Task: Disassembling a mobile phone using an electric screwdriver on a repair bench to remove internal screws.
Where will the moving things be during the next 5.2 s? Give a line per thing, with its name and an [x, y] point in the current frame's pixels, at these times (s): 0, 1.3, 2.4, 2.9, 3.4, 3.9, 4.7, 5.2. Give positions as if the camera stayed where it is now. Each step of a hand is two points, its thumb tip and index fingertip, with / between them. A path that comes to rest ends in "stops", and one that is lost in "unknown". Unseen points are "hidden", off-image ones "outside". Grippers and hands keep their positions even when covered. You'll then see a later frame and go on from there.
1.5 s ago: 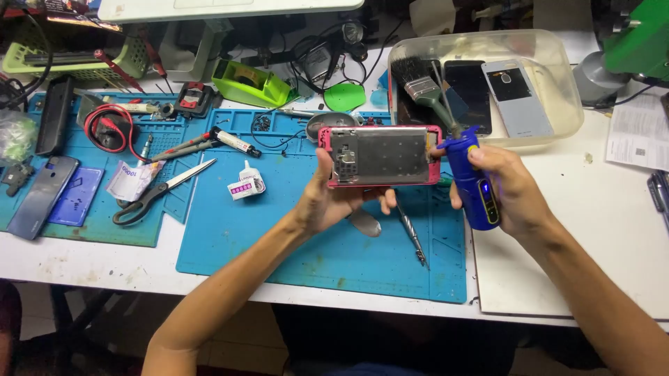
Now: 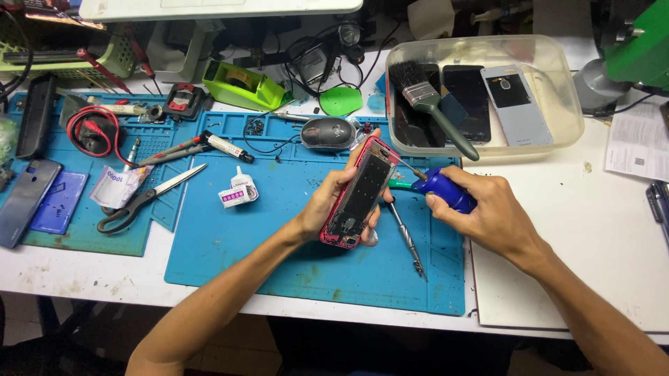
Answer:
blue electric screwdriver: [445, 191] [442, 195] [436, 206] [439, 202] [439, 203] [441, 198] [440, 200] [435, 207]
left hand: [352, 156]/[394, 190] [353, 167]/[380, 136] stops
right hand: [426, 195]/[434, 179] [421, 206]/[430, 184] [418, 218]/[421, 195] [419, 214]/[425, 190] [420, 216]/[425, 192] [421, 208]/[429, 186] [421, 211]/[428, 190] [416, 219]/[422, 194]

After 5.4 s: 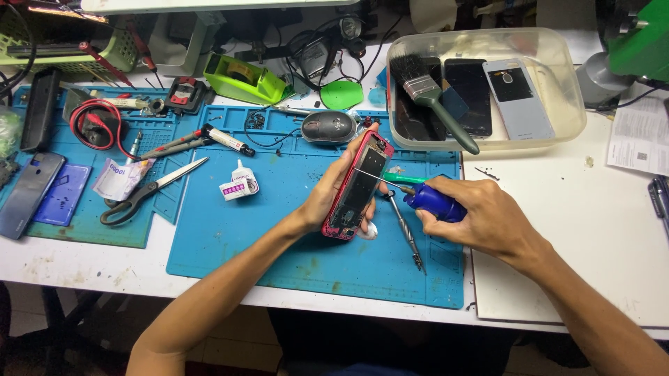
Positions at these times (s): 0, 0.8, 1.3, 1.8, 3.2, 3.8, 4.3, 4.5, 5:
pink phone frame: [356, 186] [357, 184] [356, 183] [356, 178] [346, 174] [347, 174] [349, 174] [349, 175] [354, 178]
blue electric screwdriver: [435, 203] [435, 203] [433, 206] [430, 211] [417, 214] stops
left hand: [347, 155]/[377, 129] [345, 154]/[373, 126] [345, 155]/[372, 124] [343, 154]/[351, 117] [322, 160]/[364, 153] [326, 158]/[367, 153] [325, 160]/[366, 157] [326, 159]/[365, 156] [334, 169]/[359, 151]
right hand: [417, 215]/[422, 188] [416, 214]/[422, 188] [416, 221]/[420, 191] [415, 226]/[417, 198] [398, 224]/[404, 199] [397, 222]/[403, 197] stops

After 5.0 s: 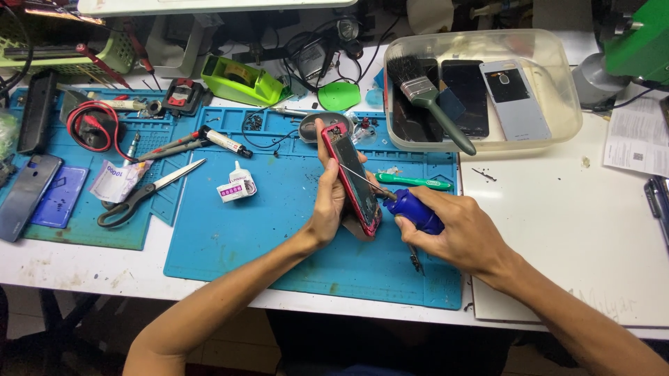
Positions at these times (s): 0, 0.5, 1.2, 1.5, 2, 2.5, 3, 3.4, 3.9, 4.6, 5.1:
left hand: [332, 171]/[356, 152] [318, 157]/[358, 153] [327, 162]/[358, 148] [319, 156]/[367, 155] [336, 146]/[385, 172] [341, 163]/[375, 164] [340, 152]/[364, 133] stops
right hand: [396, 219]/[403, 195] [397, 224]/[403, 203] [397, 222]/[404, 198] [402, 217]/[409, 193] [407, 224]/[407, 196] [404, 225]/[408, 197] [404, 226]/[409, 199] [400, 231]/[403, 201] stops

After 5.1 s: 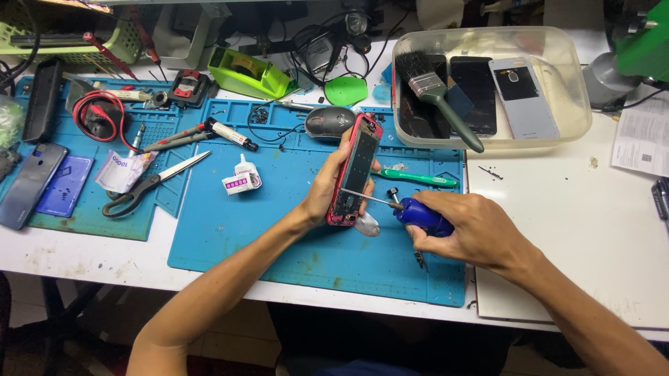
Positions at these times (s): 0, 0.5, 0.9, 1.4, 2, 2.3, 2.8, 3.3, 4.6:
pink phone frame: [354, 170] [355, 171] [355, 171] [349, 165] [311, 157] [313, 158] [303, 157] [296, 153] [323, 138]
blue electric screwdriver: [423, 216] [422, 219] [421, 221] [419, 221] [406, 225] [405, 226] [405, 230] [405, 232] [417, 215]
left hand: [348, 149]/[369, 125] [348, 147]/[368, 122] [347, 147]/[368, 123] [334, 142]/[350, 117] [286, 147]/[286, 111] [284, 149]/[309, 120] [269, 151]/[313, 125] [265, 152]/[309, 126] [305, 123]/[319, 98]
right hand: [406, 230]/[409, 200] [407, 232]/[409, 202] [406, 233]/[407, 205] [403, 232]/[406, 206] [393, 236]/[394, 223] [390, 235]/[392, 223] [385, 243]/[389, 226] [388, 245]/[389, 226] [403, 226]/[406, 198]

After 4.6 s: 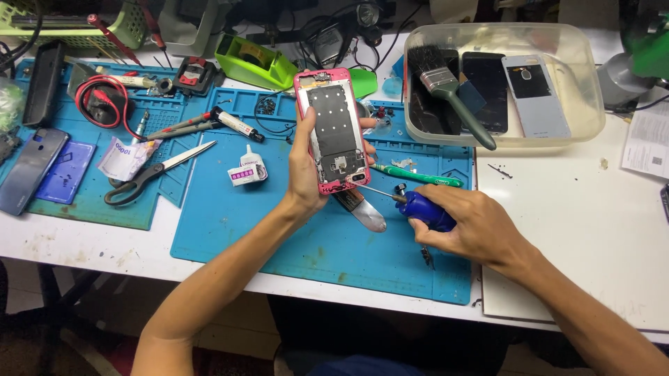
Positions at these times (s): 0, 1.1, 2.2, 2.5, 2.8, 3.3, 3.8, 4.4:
pink phone frame: [332, 131] [331, 135] [335, 137] [336, 138] [331, 134] [334, 138] [350, 146] [355, 147]
blue electric screwdriver: [426, 211] [424, 217] [422, 219] [422, 220] stops
left hand: [315, 114]/[329, 89] [310, 119]/[325, 98] [316, 122]/[326, 97] [317, 123]/[329, 99] [310, 120]/[324, 97] [311, 123]/[335, 102] [327, 129]/[354, 108] [335, 133]/[355, 106]
right hand: [412, 222]/[415, 194] [407, 231]/[407, 203] [405, 232]/[405, 203] [406, 234]/[406, 206] [406, 235]/[405, 206] [405, 234]/[404, 208] [405, 232]/[405, 202] [404, 239]/[403, 210]

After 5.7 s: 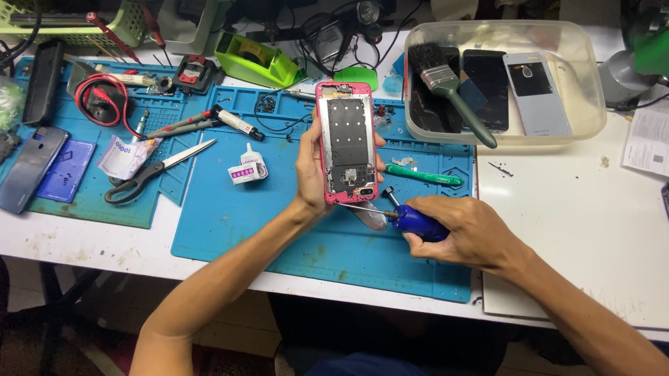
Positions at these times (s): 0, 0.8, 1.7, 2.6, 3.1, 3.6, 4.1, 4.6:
pink phone frame: [347, 142] [344, 141] [347, 142] [350, 143] [408, 199] [409, 218] [405, 215] [412, 213]
blue electric screwdriver: [419, 222] [423, 219] [422, 221] [426, 222] [451, 215] [449, 220] [444, 214] [451, 216]
left hand: [319, 125]/[362, 110] [318, 126]/[342, 99] [319, 128]/[349, 102] [326, 125]/[355, 100] [413, 195]/[419, 150] [385, 159]/[385, 155] [370, 132]/[369, 135] [278, 88]/[285, 95]
right hand: [407, 238]/[404, 209] [408, 235]/[407, 205] [405, 238]/[405, 209] [414, 236]/[409, 213] [443, 199]/[411, 197] [435, 209]/[404, 207] [434, 198]/[406, 205] [436, 195]/[414, 209]

